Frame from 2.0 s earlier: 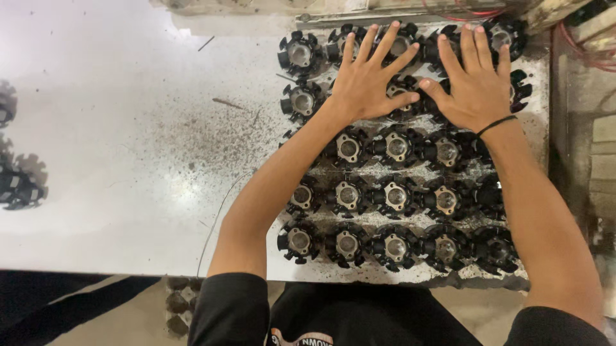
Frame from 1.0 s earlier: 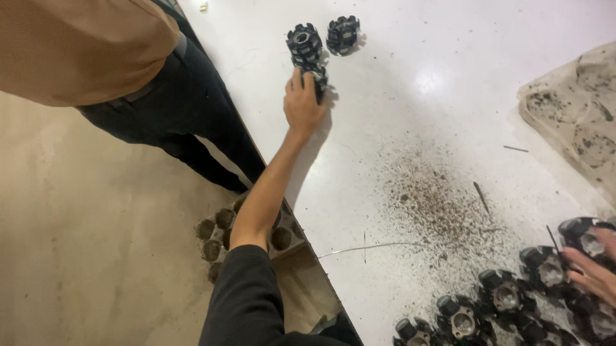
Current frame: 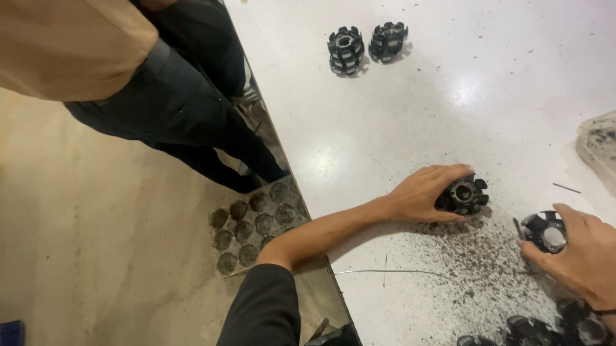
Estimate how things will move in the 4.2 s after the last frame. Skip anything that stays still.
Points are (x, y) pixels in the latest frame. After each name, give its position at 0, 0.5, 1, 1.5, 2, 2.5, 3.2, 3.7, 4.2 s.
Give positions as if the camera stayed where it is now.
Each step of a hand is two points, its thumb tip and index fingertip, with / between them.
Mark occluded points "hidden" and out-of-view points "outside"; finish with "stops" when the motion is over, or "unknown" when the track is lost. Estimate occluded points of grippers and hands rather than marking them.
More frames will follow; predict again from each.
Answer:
black stator core with metal hub: (544, 233) (566, 245) (572, 246) (586, 242) (599, 249) stops
black stator core with metal hub: (464, 193) (516, 263) (529, 273) (537, 271) (541, 267) (549, 272) stops
black stator core with metal hub: (462, 202) (444, 189) (444, 189) (444, 189) (445, 188) (483, 298) (489, 290) (495, 285) (499, 284)
black stator core with metal hub: (345, 42) (345, 42) (345, 42) hidden hidden hidden (368, 76) (433, 284) (438, 289)
black stator core with metal hub: (346, 55) (346, 55) (346, 55) (346, 55) (346, 55) (346, 55) (371, 87) (406, 156) (409, 152)
black stator core with metal hub: (346, 65) (346, 65) (346, 65) (346, 65) (346, 65) (346, 65) (370, 96) (407, 163) (407, 163)
left hand: (462, 223)/(473, 171) (511, 290)/(538, 241) (510, 291)/(541, 238) (522, 296)/(555, 242) (458, 217)/(449, 182) (457, 290)/(482, 257) (384, 94)/(368, 81) (421, 308)/(421, 281) (427, 167)/(408, 148)
right hand: (520, 239)/(560, 204) (568, 255)/(582, 245) (564, 267)/(570, 254) (587, 255)/(586, 247) (522, 287)/(538, 272) (476, 308)/(493, 291) (459, 309)/(488, 301) (478, 312)/(497, 299) (425, 321)/(441, 304)

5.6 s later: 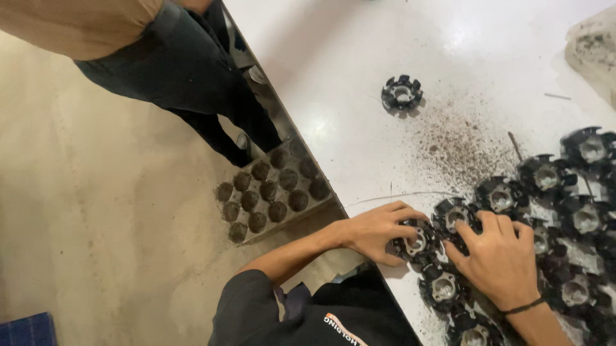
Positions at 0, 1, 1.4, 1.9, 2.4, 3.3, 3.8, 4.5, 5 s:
left hand: (399, 263)/(407, 244) (445, 218)/(457, 203) (493, 195)/(508, 184) (449, 222)/(455, 195) (402, 268)/(415, 241) (527, 191)/(541, 164) (608, 181)/outside (457, 179)/(465, 136) (352, 204)/(336, 177)
right hand: (448, 245)/(461, 226) (522, 212)/(528, 205) (548, 189)/(554, 178) (490, 225)/(496, 207) (459, 234)/(464, 217) (550, 168)/(556, 164) (559, 183)/(574, 175) (542, 215)/(573, 187) (459, 225)/(467, 183)

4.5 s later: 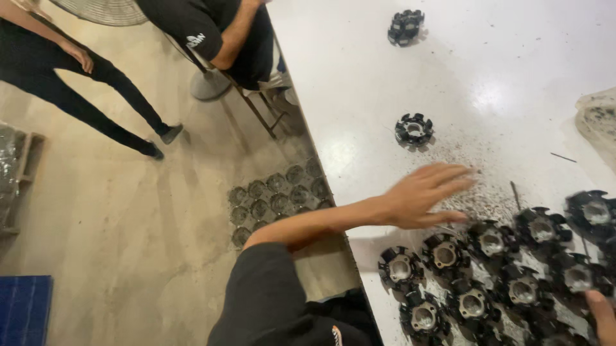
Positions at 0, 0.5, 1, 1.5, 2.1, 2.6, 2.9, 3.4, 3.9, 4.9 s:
thin silver solder wire: hidden (387, 220) (345, 270) (348, 239) (340, 274) outside outside outside outside outside
left hand: (457, 219)/(470, 180) (354, 226)/(344, 198) (313, 259)/(322, 259) (316, 211)/(315, 218) (309, 215)/(308, 214) outside outside outside outside outside
right hand: (545, 277)/(580, 255) (458, 270)/(471, 230) (395, 293)/(385, 269) (395, 340)/(391, 316) outside outside outside outside outside outside

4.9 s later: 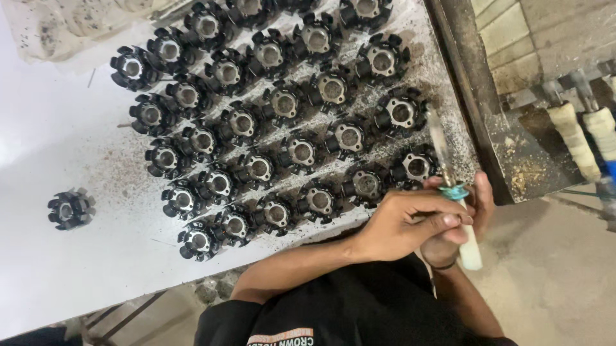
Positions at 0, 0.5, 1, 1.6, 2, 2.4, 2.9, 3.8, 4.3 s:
thin silver solder wire: (430, 274) hidden hidden hidden hidden (293, 233) (290, 223) (284, 206) (285, 211)
soldering iron with white handle and teal collar: (456, 197) (497, 243) (496, 236) (476, 236) (525, 227) (496, 191) (480, 172) (483, 107) (499, 107)
left hand: (447, 215)/(458, 209) (386, 202)/(403, 179) (393, 204)/(405, 185) (401, 207)/(409, 192) (393, 209)/(397, 194) (368, 142)/(383, 127) (388, 152)/(394, 139) (363, 91)/(373, 84) (368, 90)/(378, 83)
right hand: (448, 226)/(468, 181) (501, 250)/(492, 232) (499, 249)/(501, 229) (472, 250)/(466, 238) (511, 231)/(515, 209) (505, 199)/(505, 182) (476, 183)/(485, 162) (498, 117)/(494, 104) (512, 116)/(509, 102)

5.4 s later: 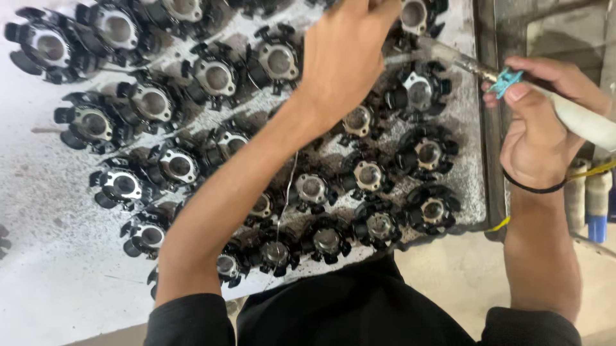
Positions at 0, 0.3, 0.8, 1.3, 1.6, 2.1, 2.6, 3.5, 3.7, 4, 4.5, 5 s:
thin silver solder wire: (289, 190) (290, 196) (297, 202) (295, 182) (294, 172) (298, 171) (299, 164) (273, 167) (275, 171) (279, 171) (246, 216) (253, 245)
soldering iron with white handle and teal collar: (512, 85) (507, 71) (506, 27) outside outside outside outside outside outside outside (443, 67) (427, 84)
left hand: (373, 32)/(393, 15) (377, 40)/(389, 32) (392, 34)/(408, 14) unknown
right hand: (523, 96)/(519, 78) (518, 78)/(510, 61) (524, 27)/(515, 16) outside outside outside outside outside outside outside (449, 59)/(445, 48) (427, 81)/(425, 68)

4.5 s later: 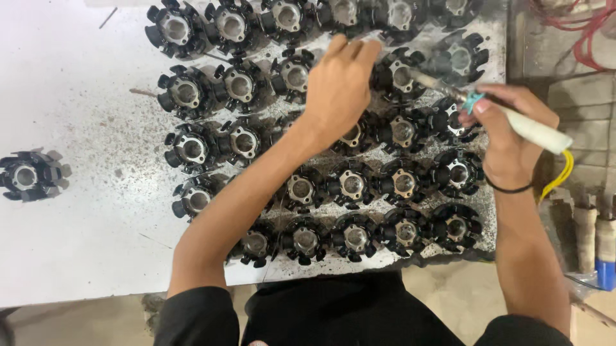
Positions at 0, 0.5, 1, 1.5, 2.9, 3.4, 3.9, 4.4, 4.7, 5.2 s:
thin silver solder wire: (284, 207) (279, 238) (284, 224) (268, 271) hidden hidden hidden (289, 272) (294, 272) (294, 267)
soldering iron with white handle and teal collar: (480, 106) (466, 117) (468, 93) (469, 182) (463, 245) (463, 248) (455, 239) (450, 304) stops
left hand: (365, 60)/(373, 51) (366, 91)/(377, 86) (377, 90)/(394, 72) (364, 138)/(381, 128) (362, 198)/(380, 182) (375, 204)/(387, 193) (378, 203)/(393, 190) (358, 242)/(380, 227) (371, 249)/(386, 239) (375, 253)/(390, 244)
right hand: (487, 99)/(483, 92) (467, 113)/(466, 104) (473, 88)/(471, 81) (472, 182)/(469, 171) (464, 247)/(467, 231) (459, 248)/(467, 232) (455, 242)/(465, 225) (452, 308)/(454, 290) (455, 307)/(460, 292) (447, 305)/(458, 287)

